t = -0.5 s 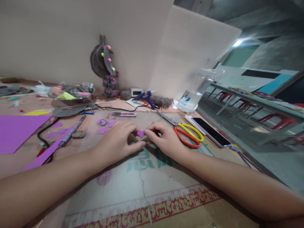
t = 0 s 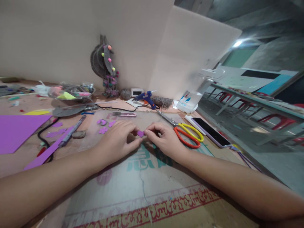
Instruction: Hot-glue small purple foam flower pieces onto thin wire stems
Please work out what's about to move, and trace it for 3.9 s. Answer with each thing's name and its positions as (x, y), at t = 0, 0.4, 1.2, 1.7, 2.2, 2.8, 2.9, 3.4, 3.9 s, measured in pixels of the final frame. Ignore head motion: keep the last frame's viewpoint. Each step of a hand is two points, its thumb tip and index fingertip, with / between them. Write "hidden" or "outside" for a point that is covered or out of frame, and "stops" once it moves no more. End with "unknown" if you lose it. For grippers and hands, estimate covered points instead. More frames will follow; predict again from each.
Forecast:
small purple foam flower piece: (141, 134) (141, 132) (141, 133) (141, 132) (140, 131) (143, 133) (143, 135) (134, 117) (138, 122)
thin grey string stem: (142, 181) (142, 181) (142, 181) (142, 180) (141, 177) (143, 171) (143, 172) (154, 123) (162, 130)
left hand: (141, 139)/(138, 137) (144, 134)/(142, 142) (142, 140)/(140, 143) (141, 136)/(139, 142) (141, 134)/(137, 140) (143, 136)/(142, 139) (142, 133)/(140, 140) (135, 118)/(131, 126) (138, 123)/(133, 131)
right hand: (145, 131)/(146, 136) (146, 131)/(146, 137) (146, 131)/(147, 136) (146, 130)/(146, 136) (148, 129)/(147, 135) (146, 132)/(147, 136) (148, 130)/(146, 135) (168, 122)/(160, 121) (166, 114)/(163, 113)

